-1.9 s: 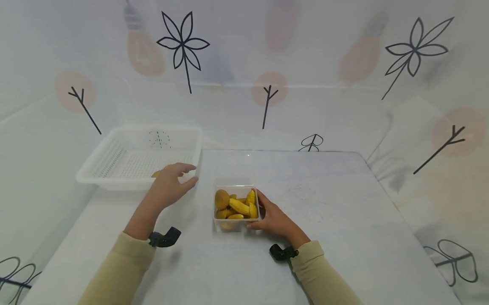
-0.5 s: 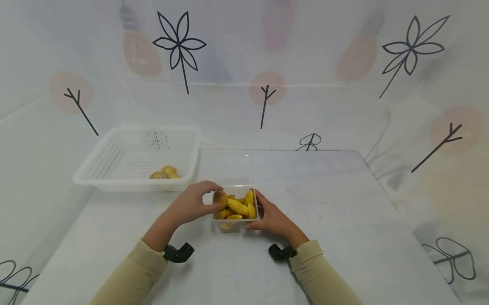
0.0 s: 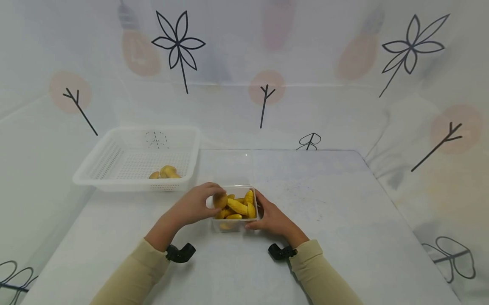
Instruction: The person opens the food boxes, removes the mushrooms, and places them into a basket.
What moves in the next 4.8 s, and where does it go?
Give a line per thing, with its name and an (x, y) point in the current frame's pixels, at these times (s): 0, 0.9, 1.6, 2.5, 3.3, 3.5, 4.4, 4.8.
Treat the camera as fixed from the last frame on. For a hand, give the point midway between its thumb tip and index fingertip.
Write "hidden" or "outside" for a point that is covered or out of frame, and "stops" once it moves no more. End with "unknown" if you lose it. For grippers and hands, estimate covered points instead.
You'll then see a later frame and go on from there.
yellow mushroom with brownish cap: (220, 202) (221, 201) (217, 193) (204, 179) (184, 166) (179, 164) (171, 159) (172, 159)
left hand: (230, 204) (231, 203) (226, 196) (210, 179) (186, 162) (181, 159) (173, 152) (174, 152)

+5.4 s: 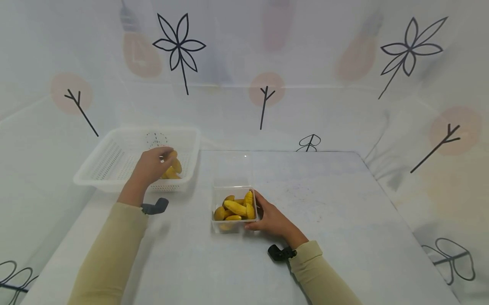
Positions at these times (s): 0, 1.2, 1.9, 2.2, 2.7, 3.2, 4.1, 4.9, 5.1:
yellow mushroom with brownish cap: (175, 162) (184, 165) stops
left hand: (179, 153) (185, 158) (189, 157) (193, 157) (199, 160) (208, 166) (226, 182) (237, 198) (240, 201)

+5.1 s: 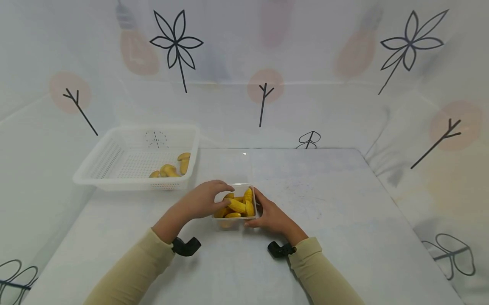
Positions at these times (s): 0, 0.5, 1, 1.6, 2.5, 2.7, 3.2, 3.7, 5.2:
bright yellow thick-stemmed mushroom: (240, 207) (240, 207) (241, 207) (241, 207) (240, 201) (238, 195) (229, 183) (216, 172) (177, 157)
left hand: (239, 199) (243, 204) (246, 208) (245, 208) (241, 202) (237, 197) (228, 186) (214, 175) (176, 162)

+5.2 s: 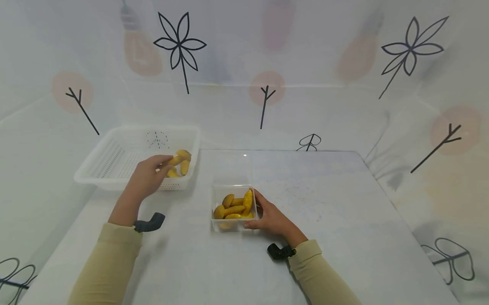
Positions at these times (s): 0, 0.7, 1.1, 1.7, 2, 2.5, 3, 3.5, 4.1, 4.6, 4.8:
bright yellow thick-stemmed mushroom: (179, 158) (173, 161) (175, 162) (169, 169) stops
left hand: (178, 162) (172, 164) (174, 165) (177, 167) (178, 167) (185, 166) (196, 170) (208, 178) (225, 192) (234, 203) (236, 207)

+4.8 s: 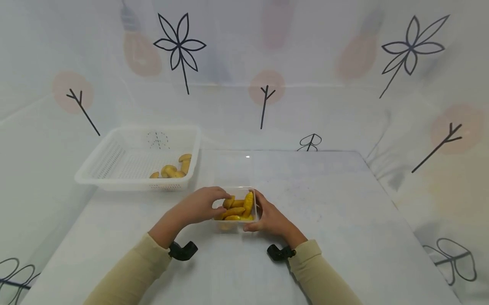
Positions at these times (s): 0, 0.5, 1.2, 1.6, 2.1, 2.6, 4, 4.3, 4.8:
long-stemmed yellow mushroom: (228, 213) (228, 213) (230, 211) (231, 211) (230, 205) (230, 194) (195, 160) (185, 156) (170, 155)
left hand: (236, 207) (237, 213) (235, 217) (232, 217) (234, 208) (232, 195) (193, 162) (183, 157) (169, 155)

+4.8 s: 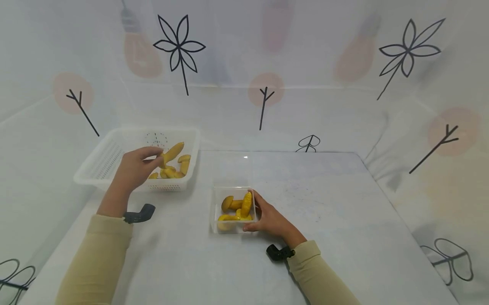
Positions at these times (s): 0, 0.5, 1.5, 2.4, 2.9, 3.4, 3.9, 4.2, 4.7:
long-stemmed yellow mushroom: (170, 155) (157, 157) (148, 164) (146, 169) (154, 167) stops
left hand: (169, 156) (157, 157) (149, 165) (149, 170) (158, 167) (172, 166) (184, 172) (195, 177) (211, 187)

